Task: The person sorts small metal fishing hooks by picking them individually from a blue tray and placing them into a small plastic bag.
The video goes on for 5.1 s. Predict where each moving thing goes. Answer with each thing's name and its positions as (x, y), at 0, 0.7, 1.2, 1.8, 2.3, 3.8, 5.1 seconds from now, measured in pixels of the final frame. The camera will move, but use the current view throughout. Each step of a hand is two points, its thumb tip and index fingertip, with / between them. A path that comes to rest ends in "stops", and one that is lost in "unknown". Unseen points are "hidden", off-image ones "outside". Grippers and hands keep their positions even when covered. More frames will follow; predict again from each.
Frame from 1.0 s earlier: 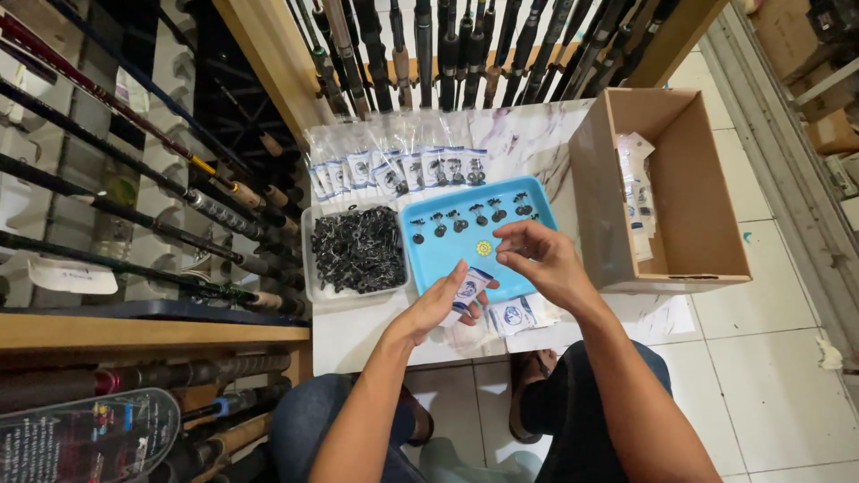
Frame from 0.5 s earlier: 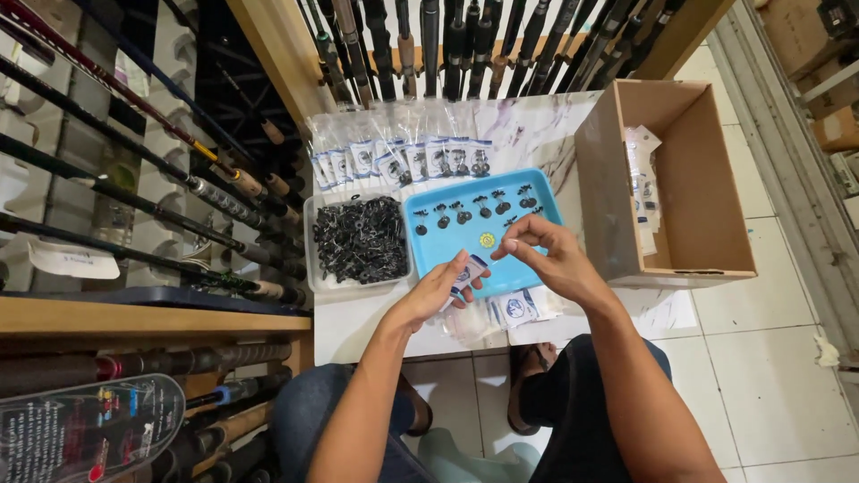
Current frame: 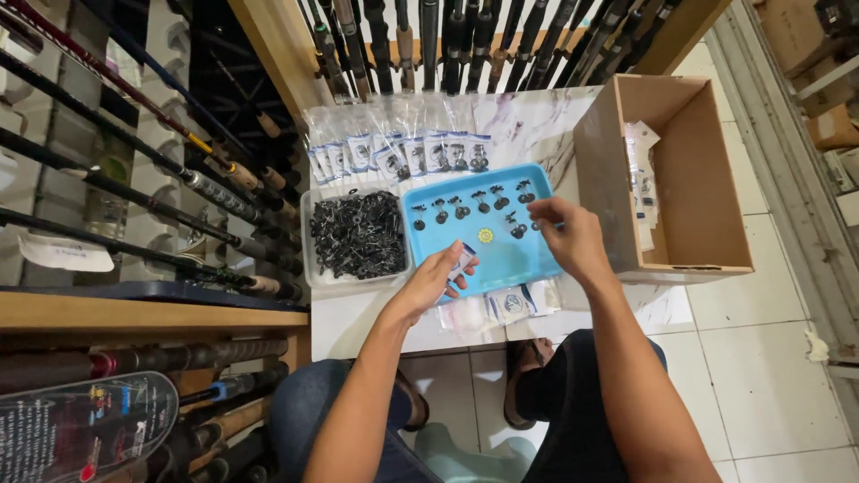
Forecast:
small plastic bag with blue and white label: (460, 262) (447, 255) (451, 258) (464, 276) (468, 279) (464, 273) (465, 271)
small black metal hook: (518, 231) (501, 238) (506, 243) (509, 245) (508, 249) hidden hidden
left hand: (457, 241)/(475, 267) (443, 231)/(463, 255) (444, 232)/(467, 259) (467, 254)/(478, 287) (473, 258)/(480, 289) (465, 246)/(485, 274) (465, 246)/(481, 278)
right hand: (538, 224)/(527, 209) (509, 246)/(503, 235) (505, 232)/(500, 223) (517, 244)/(511, 235) (513, 253)/(508, 253) (496, 247)/(467, 227) (528, 223)/(534, 212)

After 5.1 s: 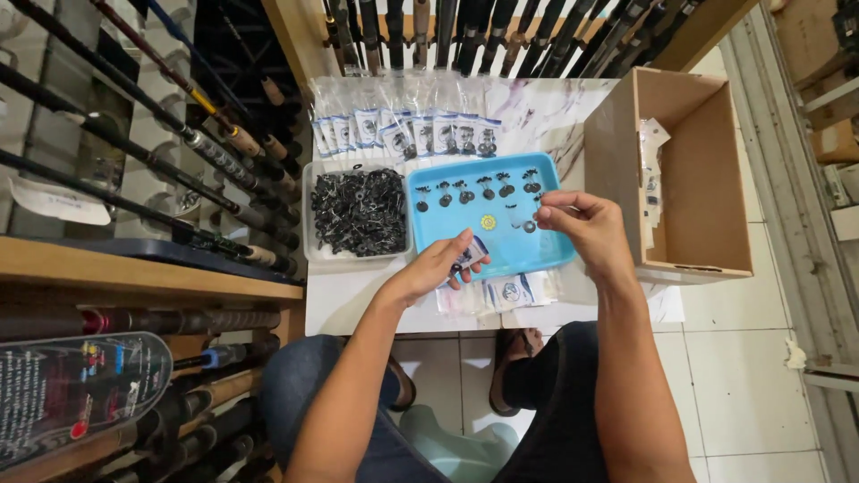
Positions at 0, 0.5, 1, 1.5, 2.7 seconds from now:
small black metal hook: (529, 225) (516, 231) (490, 255) hidden hidden
left hand: (471, 230)/(483, 264) (477, 237)/(486, 272) (477, 238)/(482, 281) (476, 233)/(482, 276) (455, 222)/(474, 262)
right hand: (536, 211)/(543, 200) (514, 233)/(515, 212) (495, 256)/(483, 214) (488, 255)/(477, 211) (509, 224)/(504, 227)

